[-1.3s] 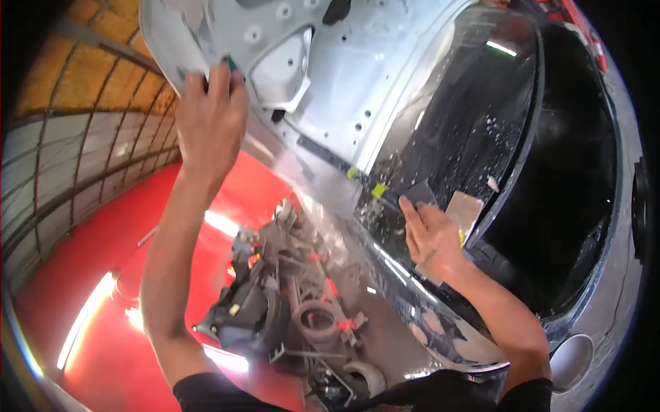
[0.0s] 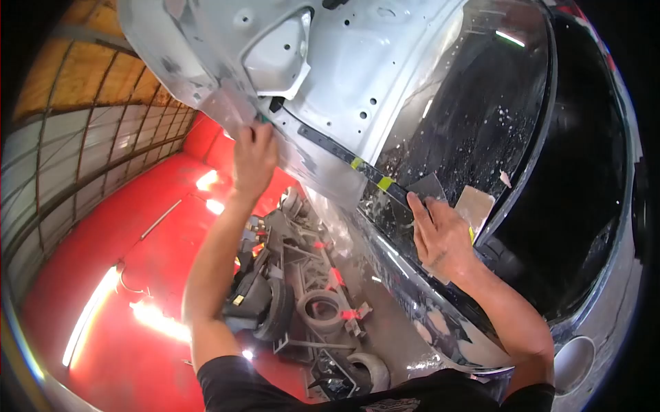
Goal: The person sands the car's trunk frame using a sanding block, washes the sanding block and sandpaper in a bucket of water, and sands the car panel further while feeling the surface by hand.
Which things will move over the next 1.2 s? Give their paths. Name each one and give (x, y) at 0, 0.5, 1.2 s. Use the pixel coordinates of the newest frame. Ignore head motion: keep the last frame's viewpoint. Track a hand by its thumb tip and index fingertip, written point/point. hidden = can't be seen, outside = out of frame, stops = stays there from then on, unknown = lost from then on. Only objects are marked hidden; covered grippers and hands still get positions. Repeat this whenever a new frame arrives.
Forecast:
small green sanding block with sandpaper: (260, 122) (234, 89) (251, 117)
left hand: (264, 145)/(264, 130) (237, 112)/(239, 90) (258, 143)/(258, 125)

